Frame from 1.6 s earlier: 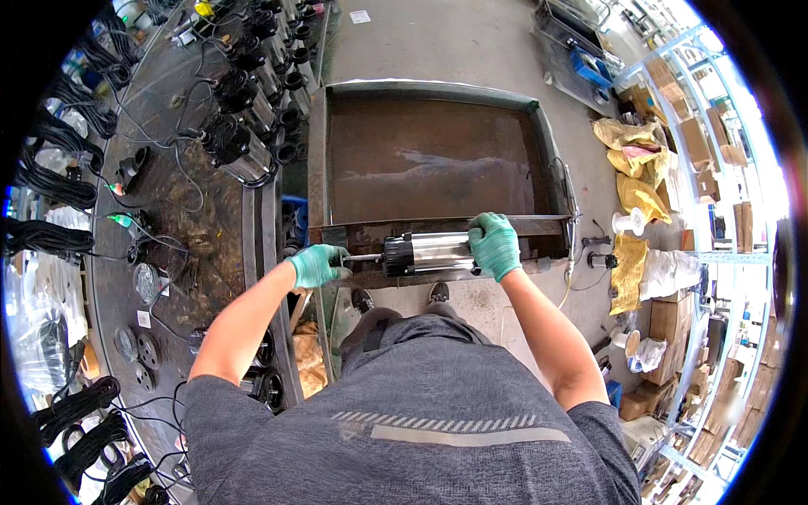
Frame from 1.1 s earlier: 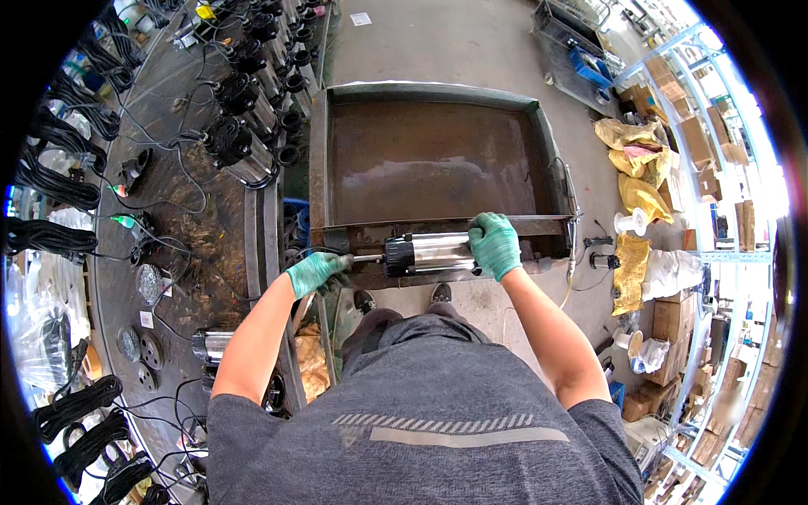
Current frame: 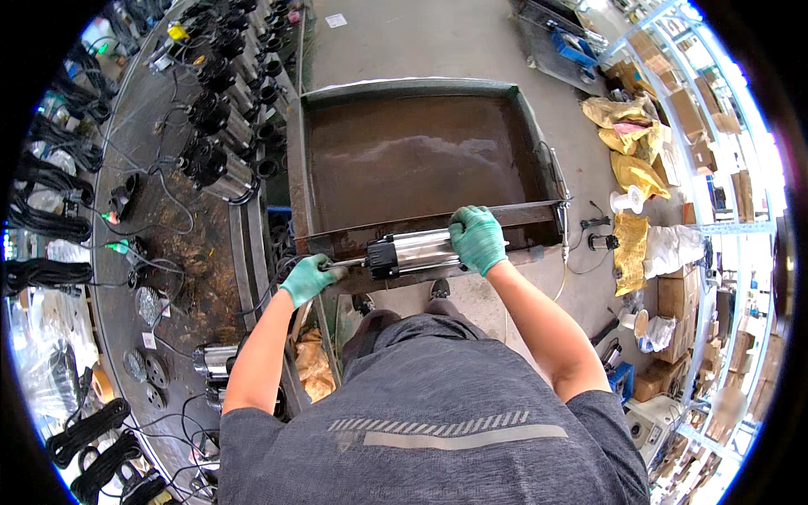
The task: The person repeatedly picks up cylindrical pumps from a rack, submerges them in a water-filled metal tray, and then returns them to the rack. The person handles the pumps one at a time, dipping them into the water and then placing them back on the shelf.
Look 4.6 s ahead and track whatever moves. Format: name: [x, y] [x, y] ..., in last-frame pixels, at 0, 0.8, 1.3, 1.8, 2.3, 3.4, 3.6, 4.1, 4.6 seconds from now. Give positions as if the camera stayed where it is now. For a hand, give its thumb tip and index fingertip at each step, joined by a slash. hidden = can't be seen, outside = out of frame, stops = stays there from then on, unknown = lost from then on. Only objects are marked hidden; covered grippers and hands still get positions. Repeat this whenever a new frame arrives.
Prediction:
steel cylindrical pump with black ends: [420, 251] [416, 250] [416, 250] [416, 250] [416, 250] [412, 246] [410, 245] [408, 243] [450, 234]
metal air nozzle with yellow hose: [564, 222] [564, 215] [546, 210] [542, 210] [332, 294] [307, 281] [309, 280] [311, 281] [463, 237]
left hand: [338, 265]/[335, 268] [279, 271]/[286, 267] [345, 275]/[346, 269] [387, 279]/[380, 260] [296, 261]/[303, 261] [312, 257]/[315, 266] [312, 258]/[316, 265] [307, 255]/[313, 266] [436, 193]/[450, 194]
right hand: [457, 224]/[457, 225] [545, 225]/[555, 224] [530, 213]/[527, 220] [510, 238]/[508, 231] [429, 267]/[427, 249] [450, 229]/[449, 223] [451, 230]/[449, 221] [448, 234]/[446, 222] [468, 271]/[473, 232]

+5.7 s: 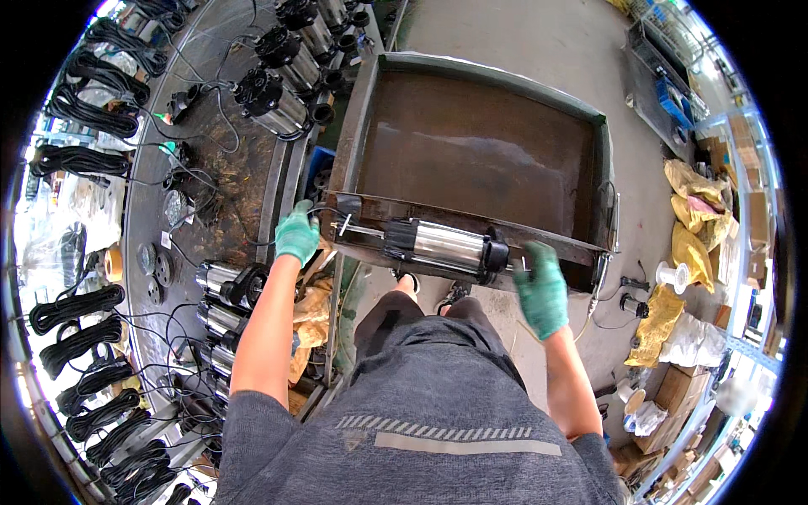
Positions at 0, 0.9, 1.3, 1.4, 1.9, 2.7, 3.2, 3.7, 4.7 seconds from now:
steel cylindrical pump with black ends: [446, 246] [474, 160] [465, 157] [463, 156] [461, 147] [478, 158] [477, 160] [477, 162] [476, 168]
left hand: [312, 221]/[307, 205] [388, 188]/[377, 186] [393, 176]/[382, 184] [392, 177]/[381, 185] [386, 177]/[377, 180] [380, 175]/[371, 178] unknown
right hand: [520, 265]/[529, 247] [546, 182]/[552, 174] [517, 176]/[521, 170] [511, 176]/[514, 169] [523, 181]/[520, 170] [576, 208]/[578, 215] stops

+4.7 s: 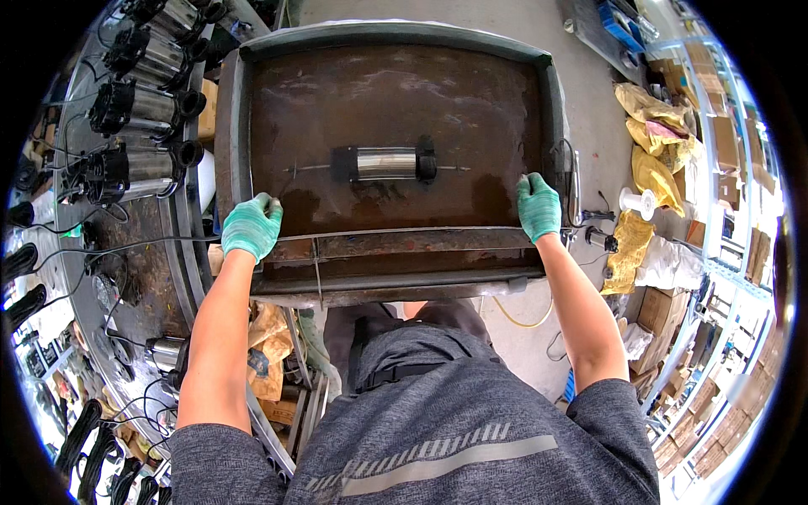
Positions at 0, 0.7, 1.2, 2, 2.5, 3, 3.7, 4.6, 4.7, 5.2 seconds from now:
steel cylindrical pump with black ends: [385, 164] [383, 163] [383, 163] [383, 163] [383, 163] [383, 163] [384, 162] [409, 165] [406, 172] [397, 182]

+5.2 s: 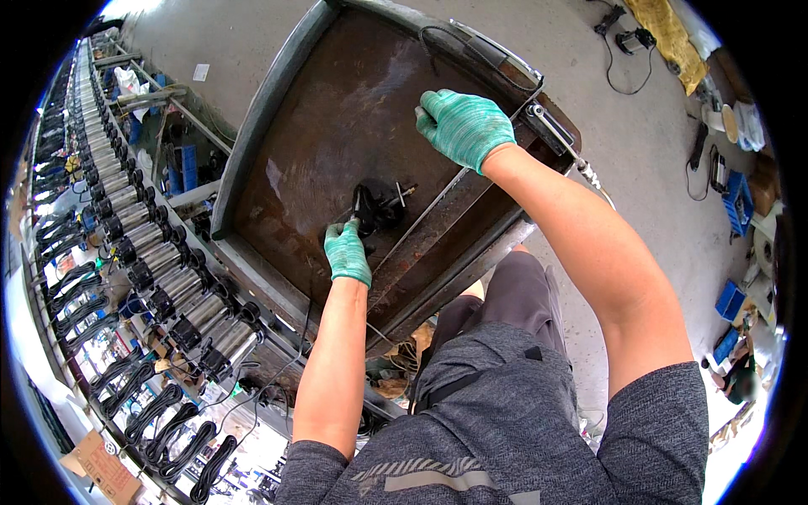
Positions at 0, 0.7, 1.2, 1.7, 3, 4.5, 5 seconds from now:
steel cylindrical pump with black ends: [376, 208] [347, 223] [324, 335] [386, 326] stops
metal T-handle fitting: [318, 256] [318, 256] [318, 256] [318, 256] [368, 323] [360, 347] [357, 352]
thin metal T-handle plug: [401, 194] [401, 194] [386, 265] [457, 238] hidden hidden hidden
left hand: [353, 216]/[352, 223] [318, 249]/[313, 264] [327, 345]/[318, 363] [437, 316]/[422, 323] [349, 323]/[362, 323] [358, 344]/[354, 335] [356, 347]/[352, 338]
right hand: [423, 116]/[434, 110] [418, 125]/[421, 105] [404, 290]/[391, 278] [471, 248]/[450, 247] [391, 284]/[398, 271] [387, 286]/[392, 274] [389, 285]/[389, 273]

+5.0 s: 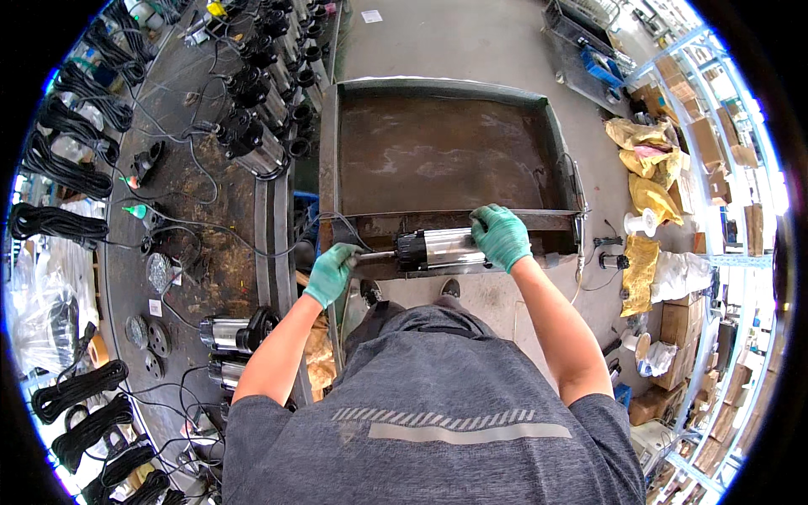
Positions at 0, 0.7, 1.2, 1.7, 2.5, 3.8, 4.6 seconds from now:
metal T-handle fitting: [370, 256] [337, 252] [340, 231] stops
grey hose with nozzle: hidden hidden hidden [364, 259] [398, 251] [396, 253] [369, 254]
left hand: [354, 259]/[357, 249] [315, 245]/[319, 250] [313, 229]/[310, 211] [376, 266]/[361, 266] [412, 272]/[391, 248] [414, 258]/[389, 247] [380, 258]/[367, 264]
right hand: [476, 222]/[478, 218] [478, 222]/[479, 218] [478, 224]/[480, 220] [519, 204]/[517, 203] [502, 256]/[509, 251] [508, 255]/[511, 251] [504, 256]/[496, 250]

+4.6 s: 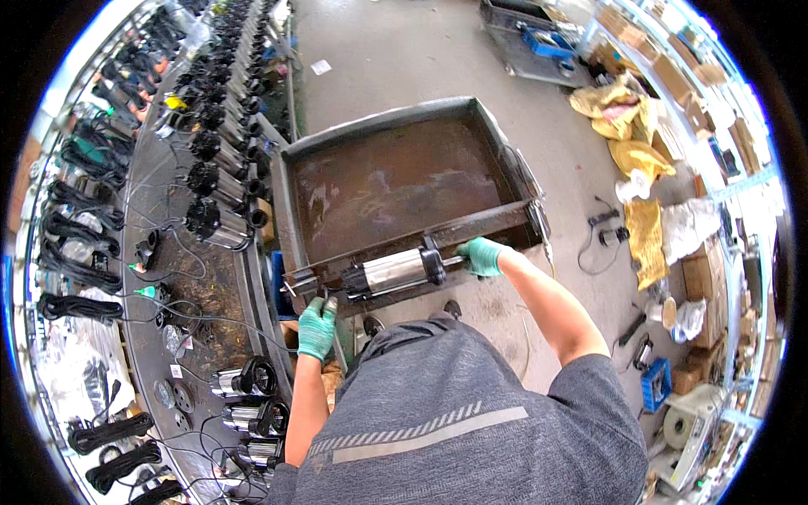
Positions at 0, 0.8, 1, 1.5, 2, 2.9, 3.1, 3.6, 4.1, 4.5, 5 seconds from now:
steel cylindrical pump with black ends: [394, 273] [449, 249] [465, 246] [441, 254] [434, 251] [409, 261] [334, 287] [216, 346] [203, 344] stops
steel cylindrical pump with black ends: [220, 226] [220, 226] [220, 226] [220, 226] [220, 226] [220, 226] [220, 226] [220, 226] [220, 226] [225, 216] [224, 266]
thin metal T-handle plug: [454, 260] [533, 233] [536, 225] hidden hidden hidden hidden hidden hidden hidden hidden
left hand: [334, 300]/[328, 307] [316, 296]/[324, 298] [360, 283]/[358, 289] [322, 262]/[339, 279] [358, 246]/[368, 260] [279, 280]/[290, 282] [236, 306]/[246, 307] [174, 346]/[176, 348] [182, 328]/[174, 324] [192, 198]/[207, 196] [183, 263]/[205, 278]
right hand: [465, 267]/[457, 263] [539, 233]/[537, 229] [541, 243]/[545, 236] [474, 236]/[478, 230] [464, 247]/[470, 239] [478, 245]/[469, 232] [430, 258]/[407, 251] [239, 328]/[245, 322] [257, 312]/[261, 306] [395, 286]/[397, 291] [362, 275]/[363, 262]

